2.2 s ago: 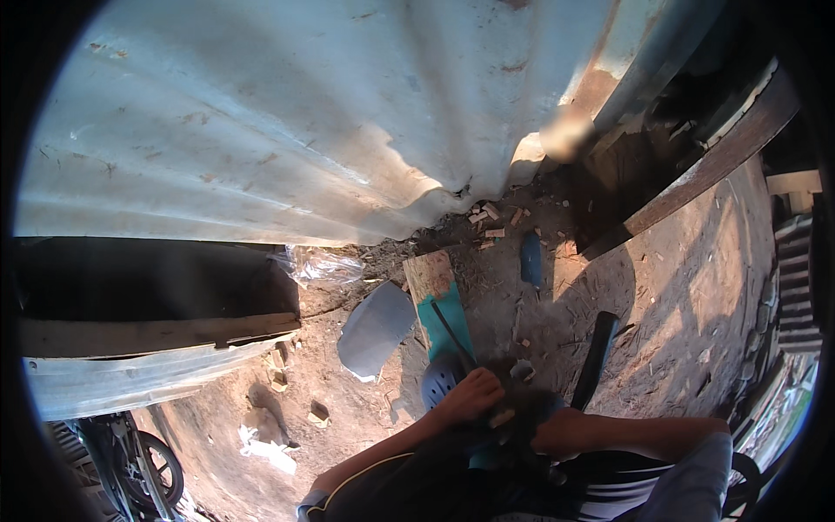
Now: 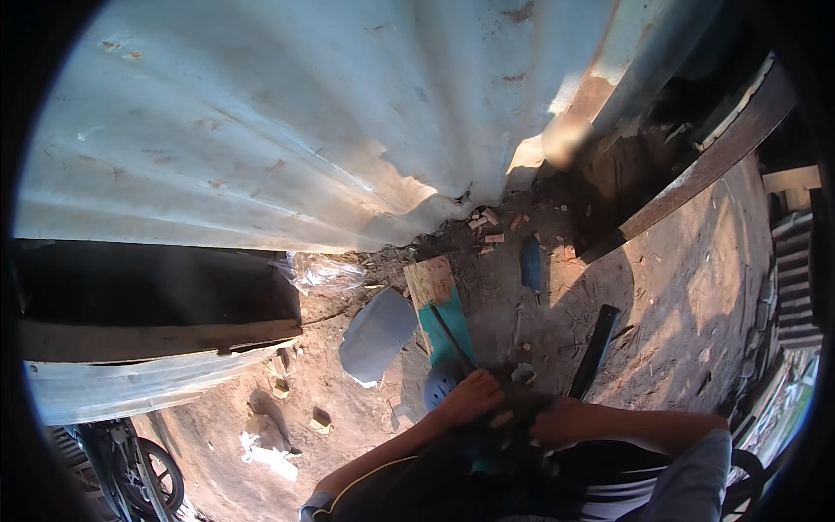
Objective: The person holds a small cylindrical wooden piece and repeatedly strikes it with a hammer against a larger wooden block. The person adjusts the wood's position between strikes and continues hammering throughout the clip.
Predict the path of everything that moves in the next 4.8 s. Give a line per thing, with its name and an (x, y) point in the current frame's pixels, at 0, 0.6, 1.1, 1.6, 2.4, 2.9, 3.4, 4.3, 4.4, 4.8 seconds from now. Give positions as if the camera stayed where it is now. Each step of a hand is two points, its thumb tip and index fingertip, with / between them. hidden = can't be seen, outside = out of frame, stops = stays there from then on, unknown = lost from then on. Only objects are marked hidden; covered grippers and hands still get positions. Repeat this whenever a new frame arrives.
long chisel with wooden handle: (468, 363) (465, 364) (464, 364) (446, 355) (481, 334) (496, 328) (501, 320) (501, 315) stops
ball-peen hammer with black handle: (582, 386) (585, 383) (579, 384) (602, 391) (621, 393) (606, 400) (609, 387) (612, 374) (594, 381) (611, 368)
left hand: (492, 404)/(498, 395) (490, 403)/(496, 395) (486, 400)/(493, 391) (478, 395)/(482, 380) (513, 369)/(529, 343) (535, 360)/(546, 334) (539, 347)/(542, 323) (544, 329)/(546, 310) (541, 328)/(542, 310) (540, 321)/(540, 304)
right hand: (543, 448)/(536, 441) (540, 448)/(532, 437) (541, 445)/(533, 438) (537, 443)/(535, 433) (630, 346)/(616, 353) (623, 372)/(603, 381) (629, 355)/(605, 364) (624, 342)/(608, 355) (616, 340)/(602, 354) (631, 329)/(615, 344)

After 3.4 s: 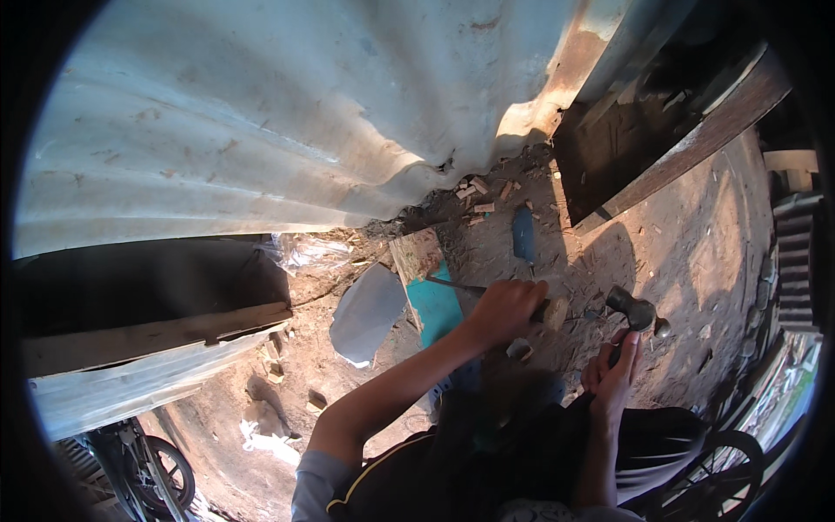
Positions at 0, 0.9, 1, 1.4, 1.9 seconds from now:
ball-peen hammer with black handle: (609, 365) (613, 351) (593, 359) (612, 345) (609, 345)
left hand: (534, 322)/(536, 296) (539, 302)/(540, 282) (536, 300)/(537, 282) (535, 294)/(535, 276) (539, 292)/(533, 272)
right hand: (631, 332)/(605, 340) (625, 317)/(608, 331) (616, 315)/(601, 329) (632, 303)/(615, 319) (635, 306)/(616, 318)

